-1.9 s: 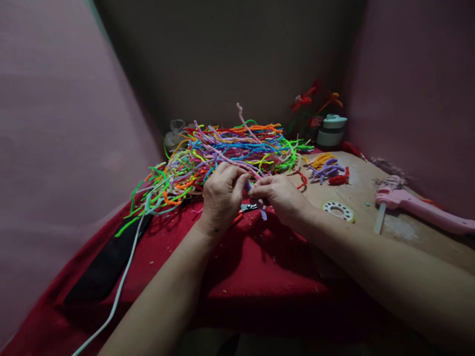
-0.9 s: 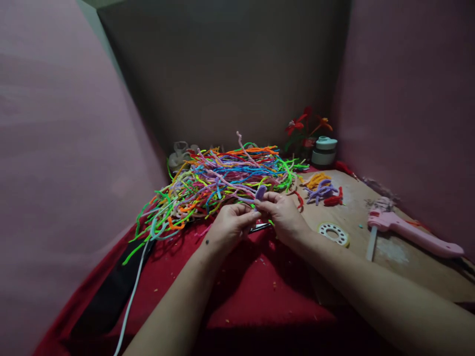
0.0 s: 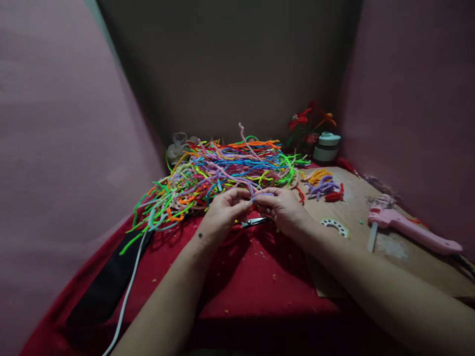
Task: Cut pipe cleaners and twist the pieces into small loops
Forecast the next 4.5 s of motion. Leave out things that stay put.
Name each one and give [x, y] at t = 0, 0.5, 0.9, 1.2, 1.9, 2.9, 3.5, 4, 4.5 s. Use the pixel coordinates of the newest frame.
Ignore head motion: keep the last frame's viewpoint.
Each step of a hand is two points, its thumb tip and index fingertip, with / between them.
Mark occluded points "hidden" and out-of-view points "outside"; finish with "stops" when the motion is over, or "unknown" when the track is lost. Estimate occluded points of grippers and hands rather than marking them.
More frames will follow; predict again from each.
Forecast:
left hand: [257, 203]/[254, 199] [255, 202]/[252, 207] [255, 207]/[249, 210] [256, 204]/[252, 208] [251, 205]/[253, 207] [250, 207]/[250, 215] [246, 197]/[250, 204] [249, 208]/[247, 216] [255, 209]/[260, 215]
right hand: [255, 200]/[256, 199] [255, 194]/[254, 198] [253, 195]/[252, 206] [254, 195]/[255, 204] [253, 204]/[261, 211] [257, 207]/[264, 211] [252, 205]/[253, 210] [255, 202]/[258, 208] [252, 197]/[256, 203]

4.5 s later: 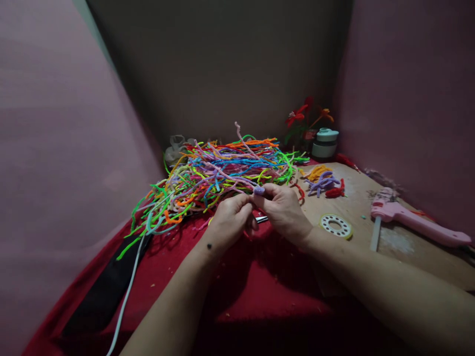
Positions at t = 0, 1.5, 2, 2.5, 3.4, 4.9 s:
small purple pipe cleaner loop: [259, 191] [251, 144] [328, 170] [328, 178] stops
long purple pipe cleaner: hidden hidden hidden hidden [239, 189] [275, 111]
left hand: [254, 208]/[260, 213] [250, 165]/[251, 171] [313, 167]/[313, 171] [297, 194]/[297, 201] [228, 190]/[232, 190] [219, 190]/[214, 180]
right hand: [250, 195]/[254, 201] [242, 218]/[241, 225] unknown

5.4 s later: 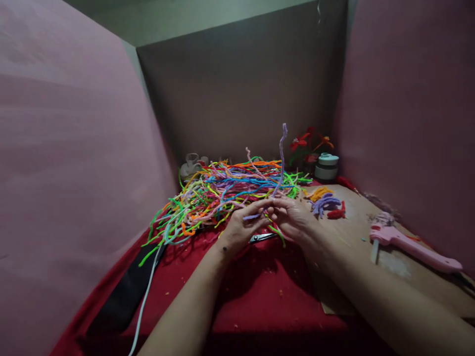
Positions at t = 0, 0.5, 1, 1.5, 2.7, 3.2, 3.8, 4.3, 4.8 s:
long purple pipe cleaner: [282, 173] [244, 196] [238, 193] [244, 195] [242, 198] [246, 186] [249, 181] [251, 183] [250, 186]
scissors with yellow and red handles: [255, 238] [255, 238] [255, 238] [255, 238] [255, 238] [251, 240] [239, 221] [242, 212] [241, 209]
left hand: [273, 221]/[274, 202] [222, 186]/[233, 192] [245, 195]/[243, 190] [231, 190]/[227, 195] [251, 201]/[251, 210] [240, 245]/[245, 242] [229, 233]/[227, 234] [229, 223]/[226, 223] [226, 220]/[228, 212]
right hand: [269, 203]/[273, 198] [287, 191]/[288, 188] [282, 193]/[281, 190] [284, 194]/[282, 190] [257, 218]/[258, 220] [272, 201]/[274, 200] [277, 197]/[277, 197] [278, 196]/[277, 198] [276, 199]/[274, 202]

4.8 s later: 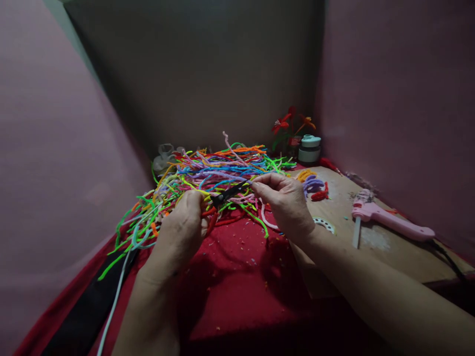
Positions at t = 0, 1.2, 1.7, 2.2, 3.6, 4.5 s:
long purple pipe cleaner: [223, 174] [227, 183] [228, 184] [228, 183] [230, 187] [231, 187]
scissors with yellow and red handles: [217, 202] [224, 203] stops
left hand: [202, 215]/[204, 206] [214, 214]/[214, 212] [215, 215]/[215, 205] [216, 215]/[215, 208] [205, 216]/[210, 209] [206, 217]/[210, 213]
right hand: [254, 186]/[252, 189] [255, 188]/[257, 188] [257, 189]/[264, 193] [256, 186]/[260, 190] stops

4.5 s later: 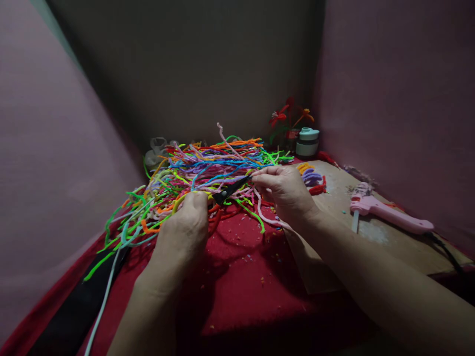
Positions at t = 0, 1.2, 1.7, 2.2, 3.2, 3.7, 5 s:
scissors with yellow and red handles: [219, 198] [217, 199] [219, 212] [213, 200] [216, 199] [220, 203] [226, 205]
left hand: [199, 213]/[204, 208] [205, 217]/[202, 219] [216, 230]/[205, 232] [199, 214]/[203, 209] [199, 213]/[201, 212] [205, 215]/[211, 216] [208, 219]/[215, 220]

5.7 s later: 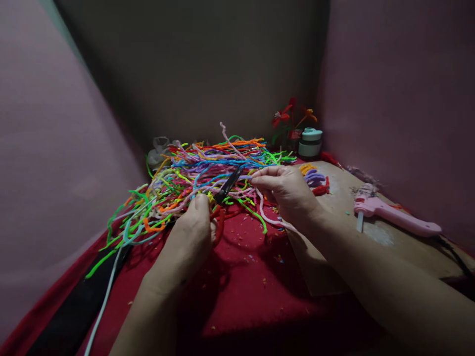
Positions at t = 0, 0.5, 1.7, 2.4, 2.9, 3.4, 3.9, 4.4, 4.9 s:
long purple pipe cleaner: [223, 178] [225, 177] [225, 177] [228, 174] [216, 184] [176, 197] [173, 212] [155, 198] [177, 187]
scissors with yellow and red handles: [219, 198] [223, 201] [227, 204] [222, 208] [234, 229] stops
left hand: [207, 214]/[211, 212] [203, 216]/[209, 216] [211, 217]/[215, 218] [214, 221]/[212, 225] [241, 216]/[238, 205] [161, 181]/[171, 192] [138, 188]/[146, 190] [126, 187]/[139, 186] [186, 188]/[202, 192]
right hand: [252, 182]/[255, 182] [255, 180]/[256, 180] [253, 183]/[257, 182] [259, 170]/[264, 172] [252, 175]/[258, 179] [235, 208]/[240, 218] [236, 221]/[250, 231] [211, 225]/[217, 242] [222, 214]/[224, 223]

